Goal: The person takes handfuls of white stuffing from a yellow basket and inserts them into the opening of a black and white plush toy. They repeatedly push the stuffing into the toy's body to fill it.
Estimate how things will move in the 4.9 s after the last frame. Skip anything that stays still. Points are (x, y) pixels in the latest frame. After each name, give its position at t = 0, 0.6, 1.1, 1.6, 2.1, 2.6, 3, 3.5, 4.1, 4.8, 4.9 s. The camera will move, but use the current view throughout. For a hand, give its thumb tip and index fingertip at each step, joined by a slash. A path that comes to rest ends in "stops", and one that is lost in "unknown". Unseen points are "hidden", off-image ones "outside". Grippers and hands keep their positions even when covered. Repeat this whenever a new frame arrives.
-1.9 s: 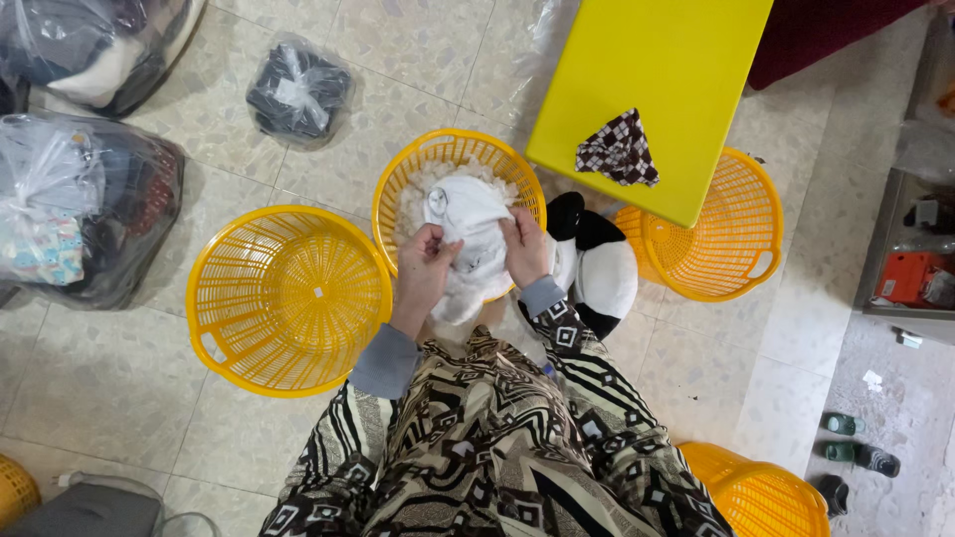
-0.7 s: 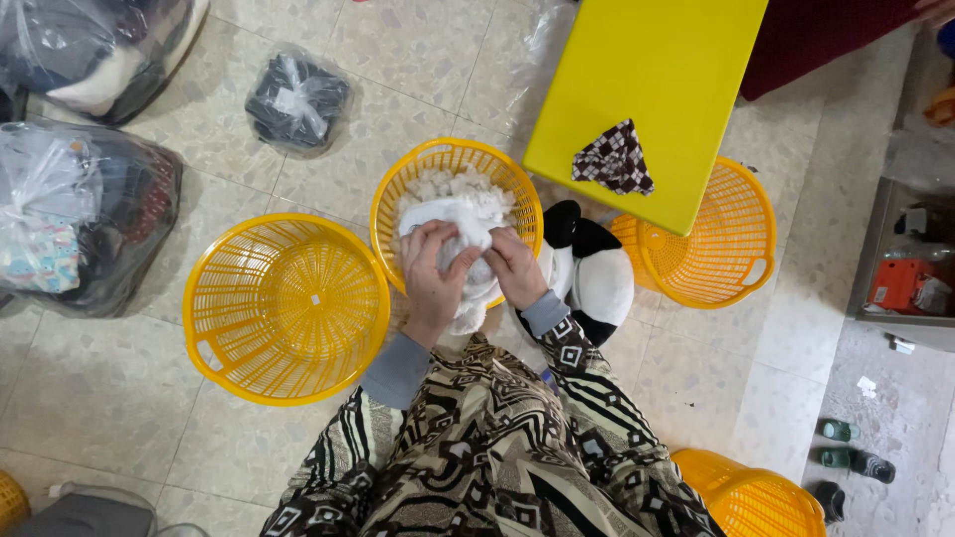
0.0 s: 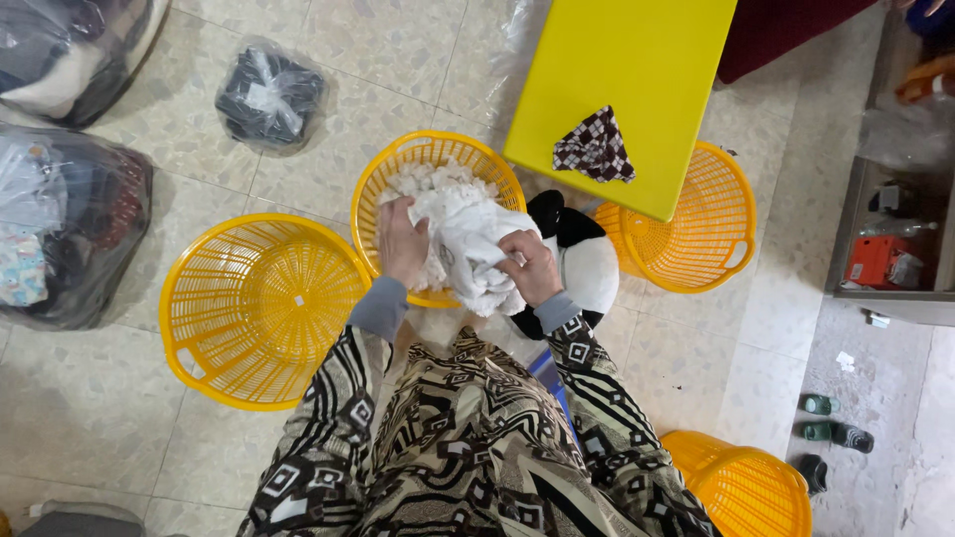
white plush toy cover: (475, 251) (472, 268) (462, 255) (417, 234) (404, 241) (425, 230) (449, 258) (445, 238) (450, 260) (467, 254) (474, 256)
left hand: (424, 218)/(410, 200) (420, 229)/(405, 212) (453, 250)/(458, 245) (362, 228)/(374, 209) (341, 224)/(356, 213) (360, 228)/(377, 211) (438, 250)/(429, 229) (422, 233)/(422, 237) (431, 247)/(422, 234) (409, 232)/(395, 211) (414, 240)/(401, 220)
right hand: (497, 264)/(501, 253) (492, 247)/(506, 239) (481, 254)/(506, 235) (444, 275)/(465, 250) (437, 268)/(459, 279) (474, 252)/(487, 235) (483, 228)/(475, 226) (454, 267)/(473, 262) (470, 245)/(477, 255) (522, 234)/(518, 246) (522, 235)/(518, 246)

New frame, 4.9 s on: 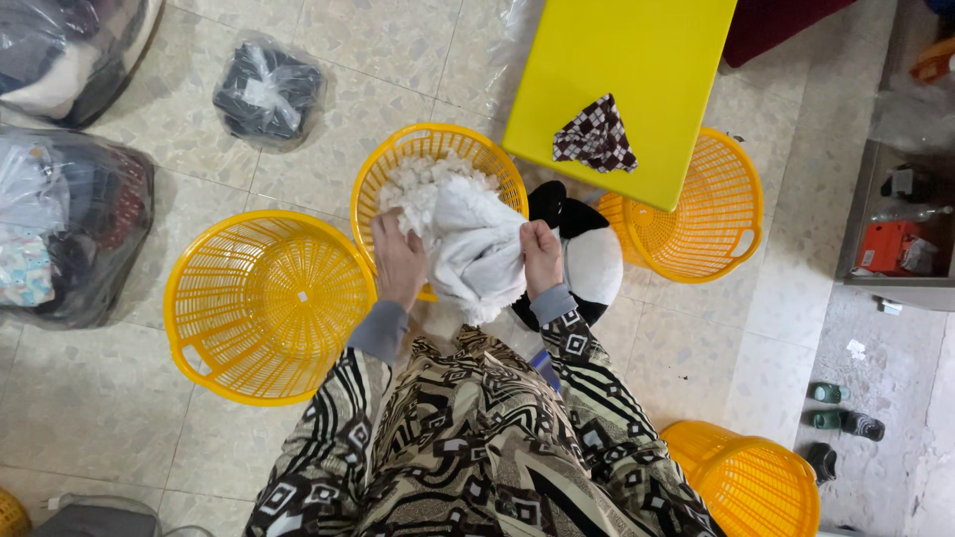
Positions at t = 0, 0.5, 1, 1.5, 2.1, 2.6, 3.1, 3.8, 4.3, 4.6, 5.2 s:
white plush toy cover: (476, 251) (485, 250) (459, 269) (466, 245) (451, 242) (463, 219) (476, 235) (488, 237) (463, 257) (473, 242) (490, 237)
left hand: (415, 235)/(402, 215) (474, 244)/(471, 239) (425, 213)/(427, 220) (452, 239)/(445, 241) (423, 216)/(427, 221) (449, 215)/(432, 196) (444, 258)/(444, 252) (496, 243)/(489, 220) (436, 243)/(443, 226) (414, 225)/(425, 216) (485, 277)/(465, 259)
right hand: (524, 228)/(520, 240) (523, 216)/(521, 227) (484, 258)/(487, 247) (488, 237)/(487, 231) (482, 283)/(492, 266) (478, 230)/(487, 226) (522, 214)/(515, 216) (509, 228)/(512, 240) (510, 245)/(512, 224) (506, 256)/(517, 231) (501, 219)/(510, 211)

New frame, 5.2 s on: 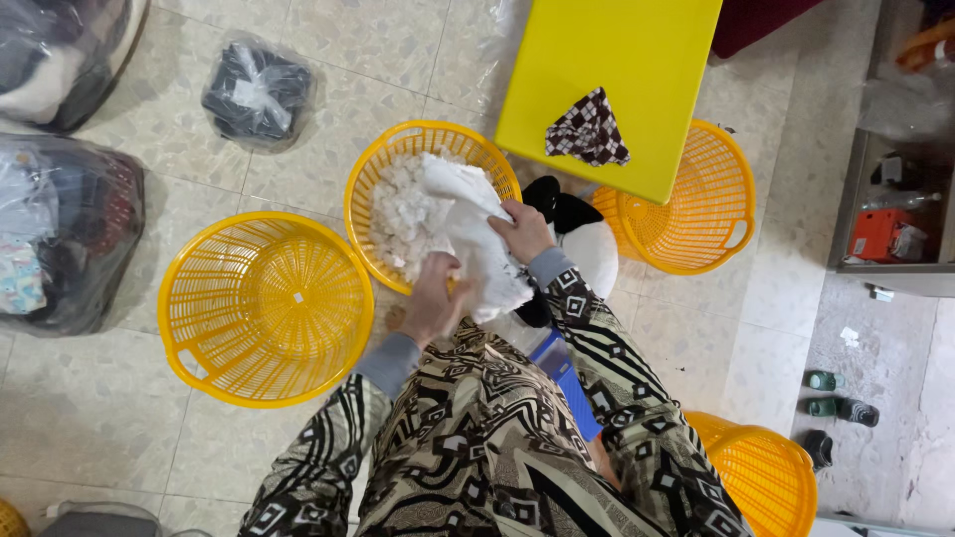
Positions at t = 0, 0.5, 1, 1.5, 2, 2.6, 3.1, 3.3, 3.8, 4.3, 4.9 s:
white plush toy cover: (480, 239) (439, 234) (440, 233) (451, 229) (412, 253) (410, 229) (430, 243) (449, 236) (514, 223) (495, 226) (488, 217)
left hand: (476, 279)/(456, 261) (415, 253)/(430, 245) (408, 261)/(402, 216) (417, 226)/(423, 223) (412, 220)/(423, 216) (402, 221)/(402, 211) (400, 237)/(395, 230) (405, 233)/(401, 219) (456, 225)/(443, 229) (458, 227)/(449, 221) (472, 238)/(463, 236)
right hand: (491, 220)/(500, 213) (482, 225)/(479, 197) (447, 237)/(447, 222) (509, 199)/(522, 188) (447, 235)/(449, 233) (463, 251)/(460, 212) (463, 234)/(470, 214) (487, 226)/(489, 217) (526, 202)/(521, 191) (522, 205)/(513, 192) (508, 200)/(500, 191)

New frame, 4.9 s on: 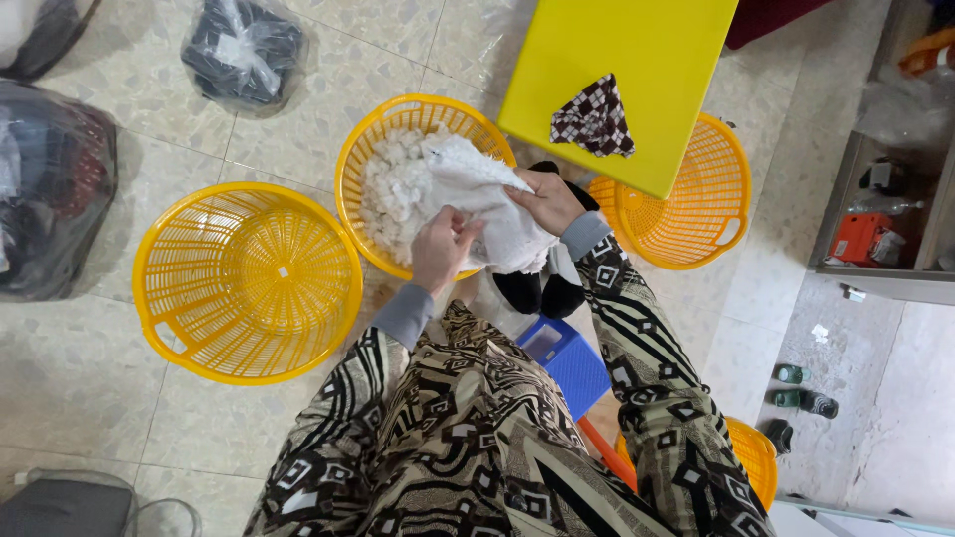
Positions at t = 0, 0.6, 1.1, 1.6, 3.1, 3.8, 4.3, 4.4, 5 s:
white plush toy cover: (485, 206) (469, 229) (432, 197) (422, 225) (421, 192) (433, 215) stops
left hand: (468, 227)/(459, 225) (425, 207)/(441, 210) (423, 232)/(433, 208) (395, 232)/(412, 222) (412, 180)/(418, 170) (436, 290)/(434, 260) (502, 288)/(502, 286) (524, 294)/(524, 289) (579, 348)/(573, 304)
right hand: (508, 191)/(499, 181) (466, 256)/(457, 244) (463, 207)/(472, 176) (447, 210)/(447, 202) (491, 217)/(491, 193) (499, 265)/(500, 253) (567, 315)/(572, 309) (586, 317)/(594, 307) (602, 340)/(627, 307)

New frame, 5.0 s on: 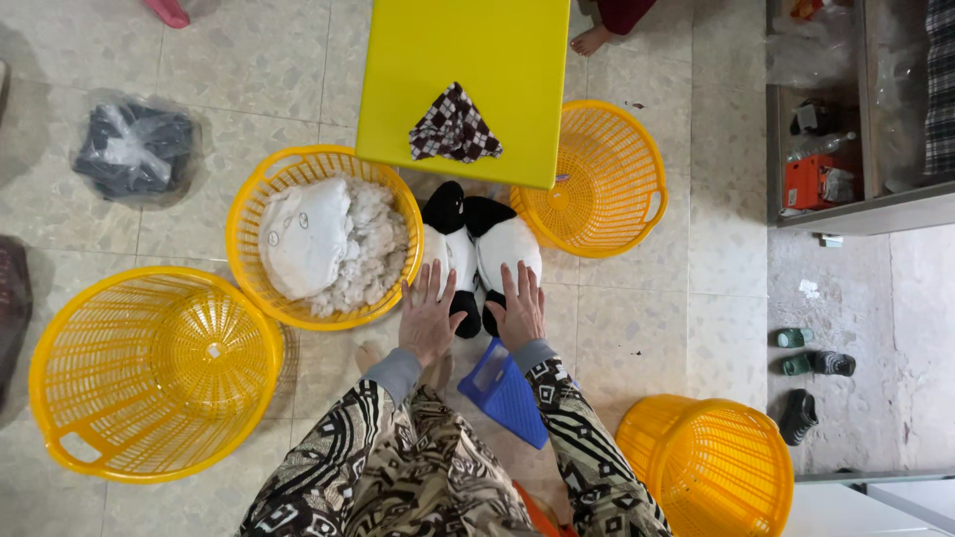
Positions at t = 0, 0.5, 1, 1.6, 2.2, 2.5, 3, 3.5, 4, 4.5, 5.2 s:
black and white panda plush: (451, 258) (451, 258) (422, 311) (408, 311) (395, 335) (381, 330) (317, 349) (320, 320) (300, 294) (287, 293) (298, 280)
handful of white stuffing: hidden hidden hidden hidden hidden hidden hidden hidden hidden (96, 478) (14, 465)
left hand: (466, 313)/(452, 270) (418, 334)/(423, 299) (404, 352)/(404, 352) (401, 371)/(404, 365) (371, 414)/(370, 409) (346, 414)/(345, 408) (281, 458)/(272, 447) (238, 470)/(236, 455) (262, 389)/(213, 371) (209, 403)/(186, 380) (81, 433)/(58, 424)
right hand: (489, 302)/(505, 265) (455, 338)/(463, 299) (422, 339)/(430, 331) (433, 322)/(431, 312) (409, 329)/(412, 319) (376, 330)/(381, 316) (285, 347)/(278, 327) (270, 352)/(270, 335) (233, 342)/(241, 328) (224, 326)/(230, 310) (221, 323)/(248, 305)

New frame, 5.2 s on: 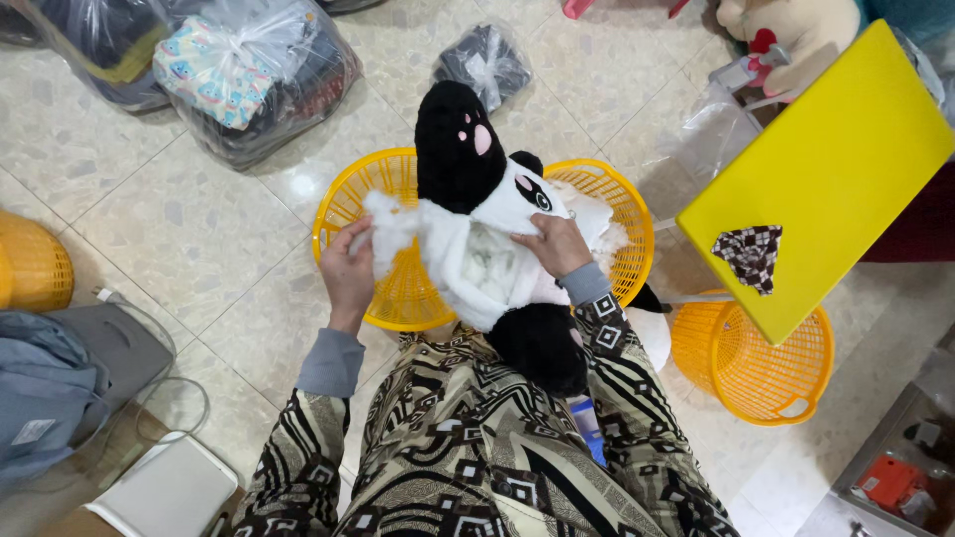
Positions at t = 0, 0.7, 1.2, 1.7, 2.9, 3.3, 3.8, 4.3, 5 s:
black and white panda plush: (492, 243) (510, 231) (515, 227) (518, 223) (507, 223) (503, 227) (499, 226) (513, 225) (513, 228)
handful of white stuffing: (388, 227) (398, 244) (415, 246) (395, 241) (371, 251) (371, 251) (371, 251) hidden hidden
small tuft of white stuffing: hidden hidden hidden hidden hidden (483, 264) (437, 239) (392, 237) hidden
left hand: (371, 237)/(369, 220) (379, 243)/(390, 230) (398, 258)/(422, 250) (395, 257)/(398, 214) (511, 267)/(510, 232) (480, 249)/(476, 248) (428, 240)/(431, 226) (385, 216)/(374, 218) (425, 248)/(413, 210)
right hand: (515, 236)/(536, 237) (542, 226)/(561, 246) (548, 226)/(565, 246) (554, 225)/(571, 246) (543, 223)/(561, 243) (539, 225)/(558, 245) (533, 225)/(553, 245) (549, 224)/(565, 243) (548, 228)/(564, 247)

